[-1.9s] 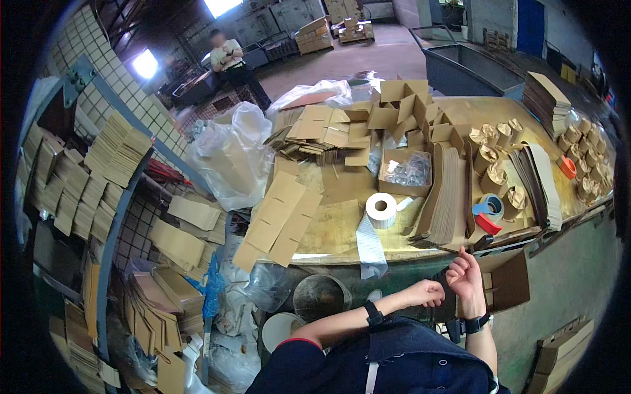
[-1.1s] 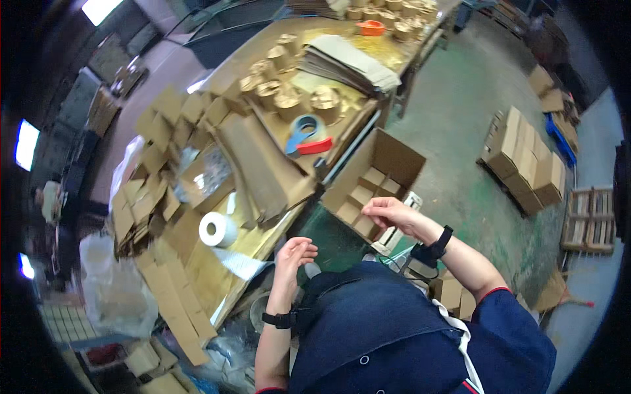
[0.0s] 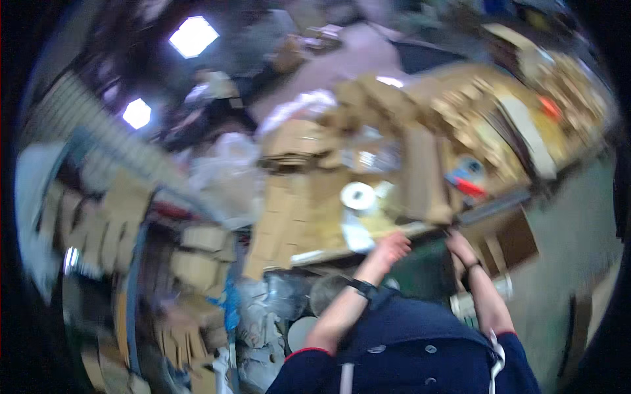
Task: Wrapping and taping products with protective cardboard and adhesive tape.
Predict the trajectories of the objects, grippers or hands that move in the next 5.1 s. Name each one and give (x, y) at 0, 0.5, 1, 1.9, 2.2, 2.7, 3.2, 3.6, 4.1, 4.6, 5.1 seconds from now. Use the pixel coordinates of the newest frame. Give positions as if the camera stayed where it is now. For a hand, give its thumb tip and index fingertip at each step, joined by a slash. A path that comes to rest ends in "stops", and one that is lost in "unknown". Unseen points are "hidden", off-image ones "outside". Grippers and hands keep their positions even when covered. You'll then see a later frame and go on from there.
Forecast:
left hand: (397, 235)/(403, 235) (410, 236)/(415, 234) (431, 245)/(435, 244) (476, 283)/(501, 275) (456, 320)/(497, 311) (556, 326)/(587, 307) unknown
right hand: (445, 239)/(444, 230) (438, 240)/(444, 238) (448, 239)/(450, 240) (455, 303)/(450, 304) (445, 323)/(444, 318) (524, 315)/(522, 314) (554, 304)/(552, 302) (509, 319)/(506, 316) (504, 331)/(501, 326) (554, 325)/(552, 320) (566, 302)/(563, 299)

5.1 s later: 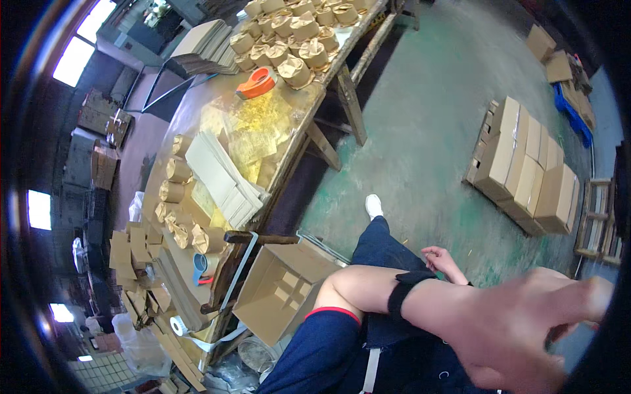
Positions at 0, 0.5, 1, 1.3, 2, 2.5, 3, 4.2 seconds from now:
right hand: (426, 256)/(421, 252) (401, 169)/(397, 168) (382, 101)/(380, 106) (414, 53)/(413, 59) outside outside outside outside

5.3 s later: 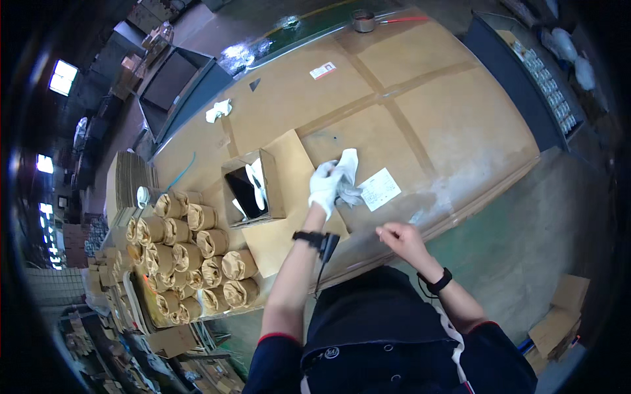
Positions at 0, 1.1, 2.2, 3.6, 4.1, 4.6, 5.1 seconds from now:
orange tape dispenser: (150, 284) (150, 284) (150, 284) (157, 269) (149, 280) stops
stack of corrugated cardboard strips: (134, 306) (134, 306) (134, 306) (150, 293) (155, 296) (148, 299) (135, 305)
left hand: (334, 173)/(332, 172) (230, 371)/(234, 368) (171, 351)/(167, 349) (144, 308)/(138, 303) (140, 314)/(132, 306) (152, 321)/(141, 309) (166, 323)/(162, 311)
right hand: (377, 232)/(383, 239) (228, 376)/(225, 373) (168, 343)/(163, 340) (167, 274)/(161, 260) (162, 291)/(160, 285) (177, 315)/(166, 294) (170, 312)/(165, 294)

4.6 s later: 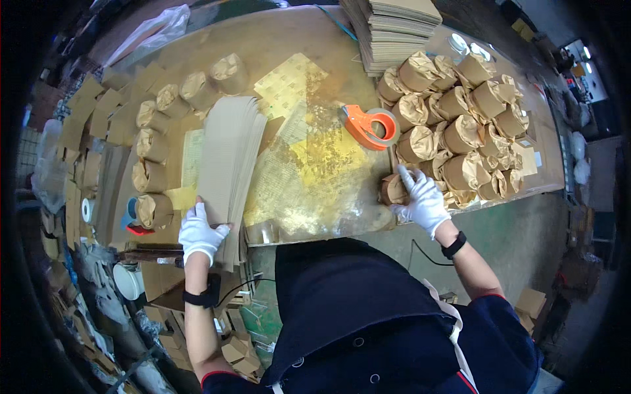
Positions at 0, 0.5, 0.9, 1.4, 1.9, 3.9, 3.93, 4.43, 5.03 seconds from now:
orange tape dispenser: (371, 127) (371, 127) (371, 127) (371, 127) (371, 127) (367, 147) stops
paper-wrapped cylindrical product: (395, 189) (388, 187) (314, 202) (311, 171) (317, 183) (301, 212) (302, 210) (314, 93) (248, 74)
corrugated cardboard strip: hidden (290, 159) (299, 168) (310, 166) (317, 184) (305, 213) (305, 211) (319, 100) (247, 79)
left hand: (229, 228)/(197, 198) (328, 229)/(301, 204) (319, 245)/(324, 235) (291, 165)/(285, 157) (307, 182)/(295, 162) (308, 227)/(302, 189) (309, 226)/(305, 187) (321, 99)/(297, 63) (257, 68)/(252, 63)
right hand: (395, 209)/(404, 165) (389, 201)/(405, 163) (318, 195)/(323, 186) (317, 158)/(317, 146) (306, 155)/(317, 162) (355, 162)/(376, 167) (355, 158)/(376, 162) (384, 193)/(386, 185) (377, 197)/(377, 190)

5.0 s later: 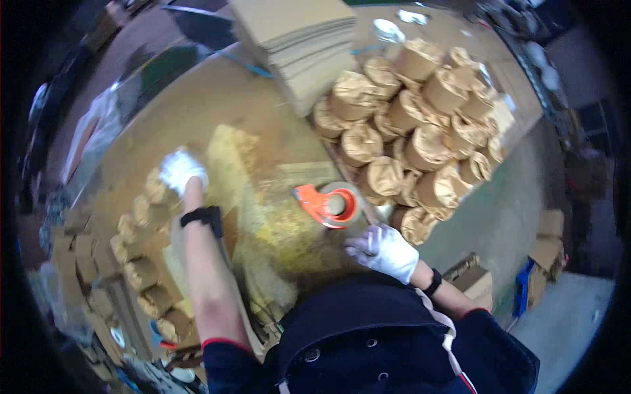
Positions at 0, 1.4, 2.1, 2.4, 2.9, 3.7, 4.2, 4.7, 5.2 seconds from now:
orange tape dispenser: (328, 204) (328, 204) (328, 204) (328, 204) (328, 204) (326, 254) (342, 257) (317, 203) (324, 202)
paper-wrapped cylindrical product: (414, 224) (349, 232) (286, 238) (295, 253) (308, 249) (290, 248) (295, 256) (286, 257) (212, 142)
corrugated cardboard strip: hidden (290, 243) (278, 239) (294, 256) (305, 252) (290, 249) (298, 257) (293, 256) (216, 145)
left hand: (188, 161)/(182, 156) (325, 282)/(314, 268) (269, 246)/(254, 234) (284, 256)/(272, 242) (318, 268)/(283, 241) (313, 267)/(289, 236) (310, 266)/(282, 251) (294, 266)/(264, 238) (226, 149)/(203, 127)
right hand: (354, 254)/(353, 244) (352, 234)/(349, 203) (270, 236)/(271, 221) (278, 251)/(279, 224) (311, 248)/(324, 236) (330, 253)/(345, 252) (340, 256)/(358, 252) (335, 216)/(339, 202) (415, 145)/(433, 122)

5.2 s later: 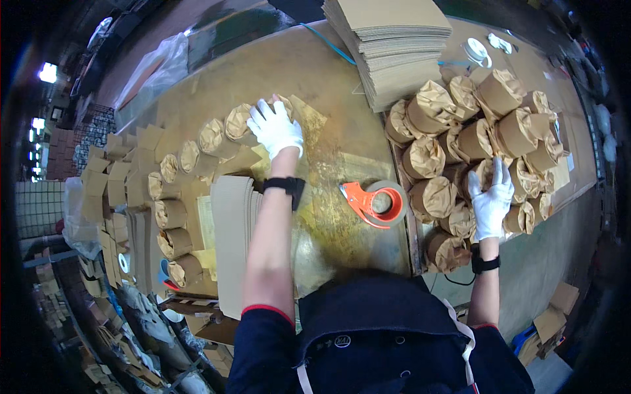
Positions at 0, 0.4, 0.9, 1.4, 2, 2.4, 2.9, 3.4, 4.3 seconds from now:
orange tape dispenser: (375, 203) (375, 203) (375, 203) (375, 203) (375, 203) (375, 203) (365, 199) (372, 255) (371, 207)
stack of corrugated cardboard strips: (235, 236) (235, 236) (244, 229) (242, 248) stops
paper-wrapped cylindrical product: (484, 178) (484, 179) (487, 192) (336, 253) (323, 223) (328, 240) (338, 236) (334, 239) (314, 270)
corrugated cardboard strip: hidden hidden hidden (322, 222) (319, 221) (327, 241) (337, 237) (333, 240) (319, 269)
left hand: (291, 122)/(274, 95) (268, 248)/(266, 242) (255, 286)/(220, 260) (340, 292)/(337, 285) (306, 222)/(295, 208) (320, 243)/(307, 224) (346, 254)/(314, 223) (344, 258)/(316, 223) (323, 284)/(307, 257)
right hand: (475, 175)/(499, 158) (476, 185)/(500, 152) (497, 188)/(512, 160) (333, 246)/(337, 232) (315, 209)/(318, 200) (313, 224)/(326, 219) (358, 219)/(383, 214) (381, 258)/(387, 254) (364, 220)/(383, 217)

